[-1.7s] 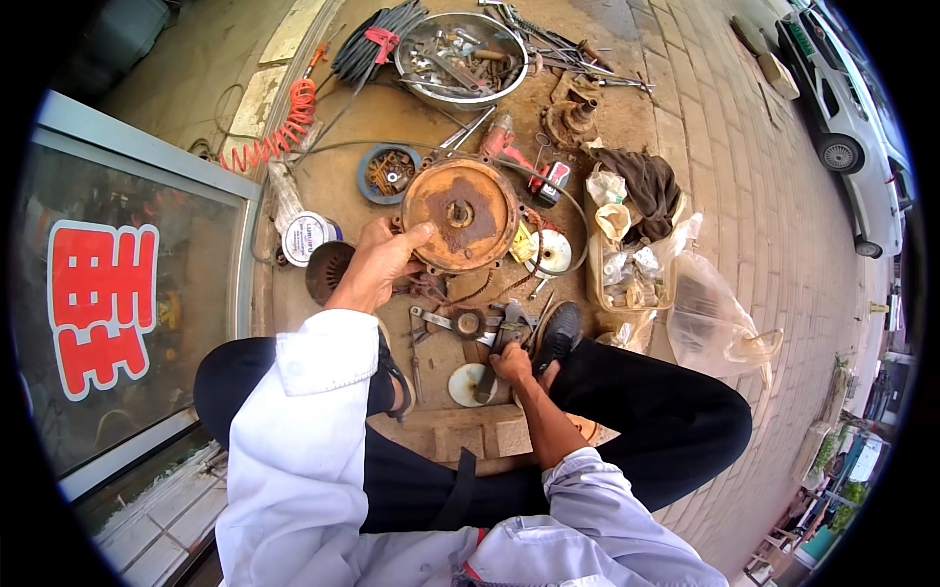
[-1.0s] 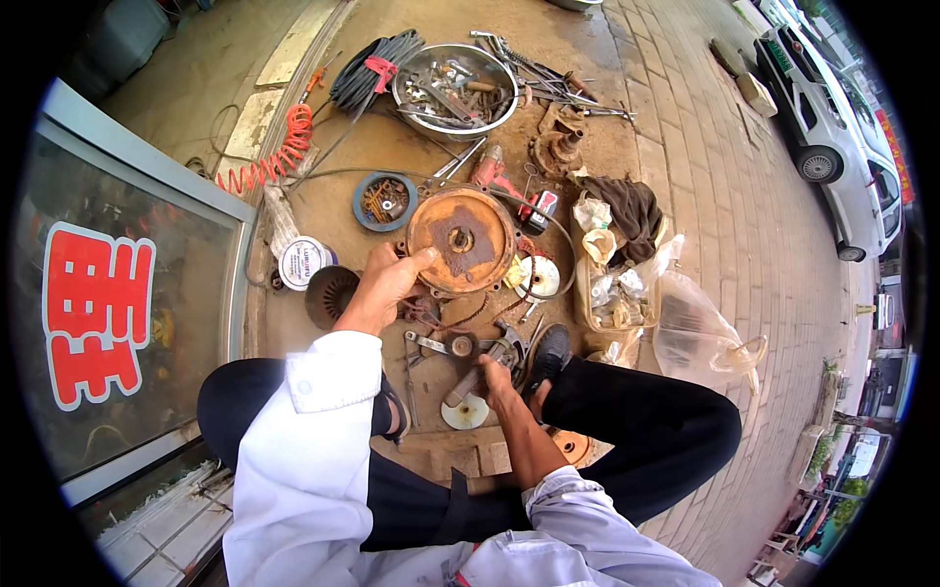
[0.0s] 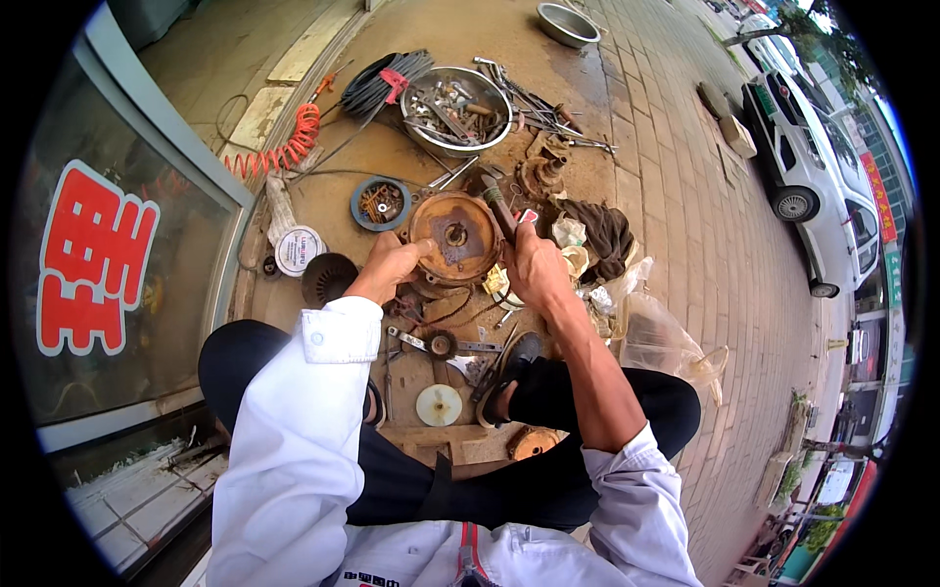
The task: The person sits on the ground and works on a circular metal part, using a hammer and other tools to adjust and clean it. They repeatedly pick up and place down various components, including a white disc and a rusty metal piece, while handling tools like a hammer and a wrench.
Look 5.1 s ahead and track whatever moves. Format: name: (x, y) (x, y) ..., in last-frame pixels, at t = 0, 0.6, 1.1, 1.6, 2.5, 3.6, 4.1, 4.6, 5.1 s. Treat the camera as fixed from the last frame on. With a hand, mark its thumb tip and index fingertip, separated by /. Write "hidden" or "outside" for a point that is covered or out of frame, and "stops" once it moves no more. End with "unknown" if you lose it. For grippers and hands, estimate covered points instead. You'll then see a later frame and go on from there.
claw hammer with dark wooden handle: (504, 217) (503, 310) (433, 233) (622, 226) (685, 284) (660, 233) (653, 215) (655, 219) (611, 222)
long steel punch: (386, 382) (386, 382) (386, 382) (386, 382) (380, 392) (395, 235) (473, 207) (476, 207) (480, 210)
left hand: (430, 238)/(427, 238) (428, 238)/(424, 239) (426, 239)/(427, 233) (427, 238)/(424, 240) (384, 391)/(373, 390) (332, 232)/(329, 217) (430, 216)/(428, 191) (435, 208)/(437, 187) (455, 226)/(460, 207)
right hand: (509, 244)/(524, 243) (508, 339)/(525, 341) (450, 269)/(469, 267) (604, 248)/(608, 264) (677, 256)/(674, 269) (628, 240)/(624, 251) (625, 234)/(623, 241) (627, 237)/(625, 248) (595, 272)/(608, 282)

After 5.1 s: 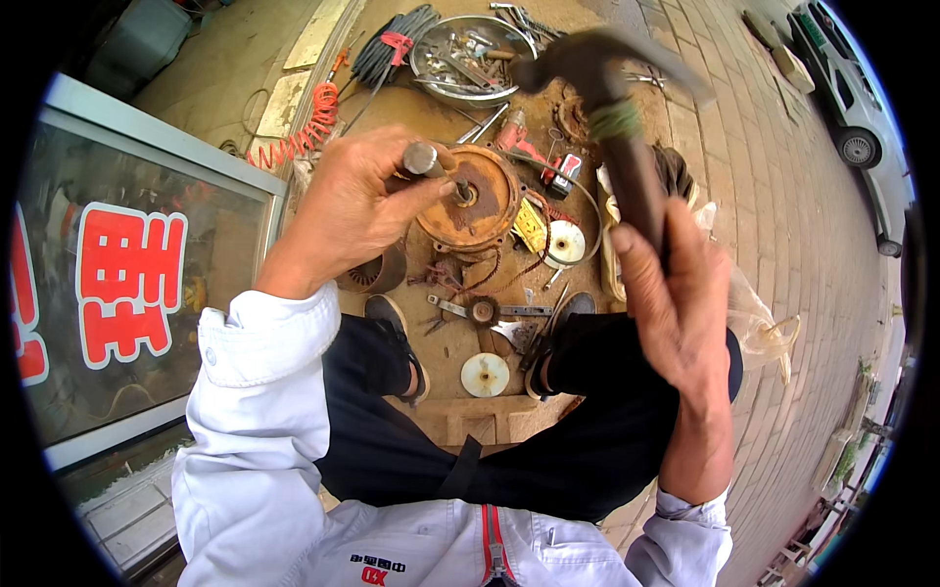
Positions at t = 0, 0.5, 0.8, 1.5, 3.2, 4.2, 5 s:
claw hammer with dark wooden handle: (629, 161) (536, 208) (659, 156) (595, 187) (527, 344) stops
long steel punch: (433, 169) (447, 177) (370, 143) (480, 363) (485, 334) stops
left hand: (438, 188)/(442, 166) (448, 193)/(449, 170) (369, 144)/(366, 136) (477, 388)/(466, 376) (292, 164)/(278, 140) (304, 166)/(293, 140) (329, 148)/(327, 145)
right hand: (612, 235)/(638, 246) (587, 273)/(616, 262) (651, 213)/(654, 225) (604, 235)/(630, 255) (486, 188)/(501, 181) (512, 181)/(505, 161) (521, 229)/(531, 155)

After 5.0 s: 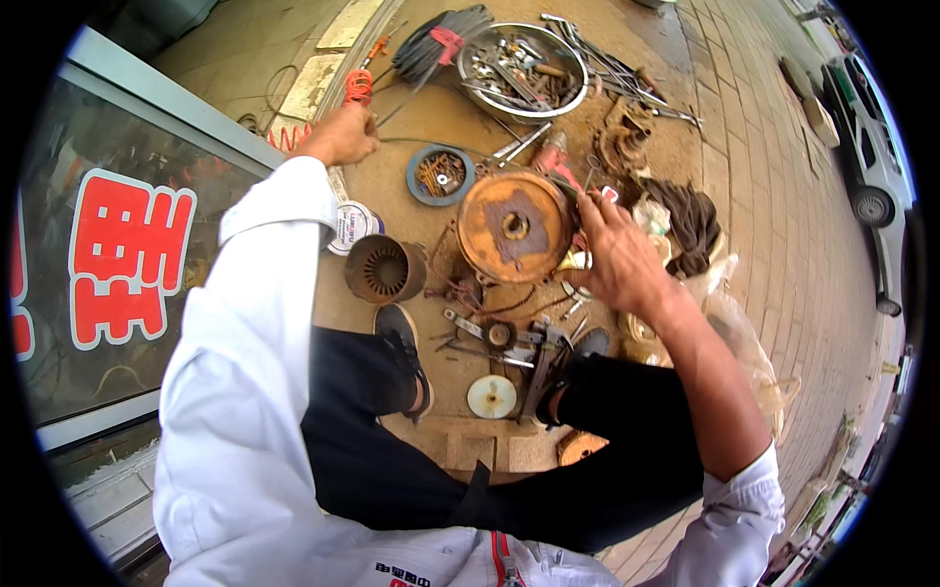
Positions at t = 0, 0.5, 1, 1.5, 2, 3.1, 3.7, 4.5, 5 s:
white plastic disc with rust-stained hub: (576, 264) (576, 264) (576, 264) (576, 264) (576, 264) (576, 264) (576, 264) (583, 281) (654, 241)
left hand: (369, 144)/(367, 139) (443, 171)/(446, 163) (443, 164)/(438, 159) (491, 175)/(495, 158) (500, 210)/(505, 189) (492, 225)/(514, 199) (504, 214)/(524, 162) (408, 256)/(417, 207) (463, 247)/(473, 199)
right hand: (568, 269)/(591, 194) (561, 299)/(575, 206) (572, 270)/(571, 212) (638, 265)/(663, 229) (648, 258)/(656, 237) (658, 256)/(654, 249) (675, 254)/(681, 244) (589, 285)/(609, 279) (675, 220)/(678, 212)

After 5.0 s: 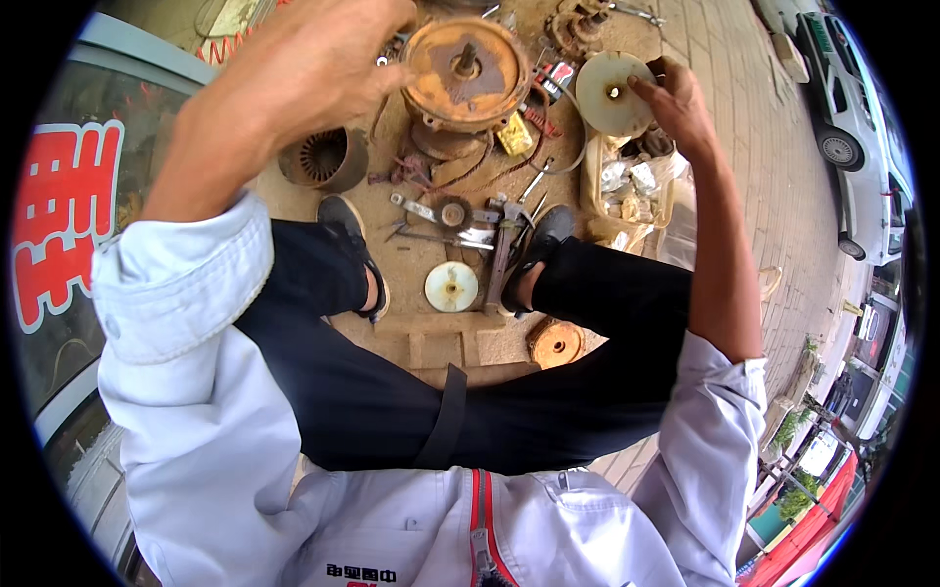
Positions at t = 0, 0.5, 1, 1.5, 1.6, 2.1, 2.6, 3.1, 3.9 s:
white plastic disc with rust-stained hub: (614, 94) (550, 65) (528, 59) outside outside outside outside (505, 10) (513, 175)
left hand: (398, 72)/(408, 22) (512, 58)/(534, 41) (504, 47)/(509, 29) outside outside outside outside outside (452, 169)/(453, 136)
right hand: (635, 78)/(637, 75) (620, 43)/(599, 31) (598, 39)/(577, 19) outside outside/(601, 3) outside outside/(562, 5) (562, 16)/(553, 15) (543, 152)/(526, 126)

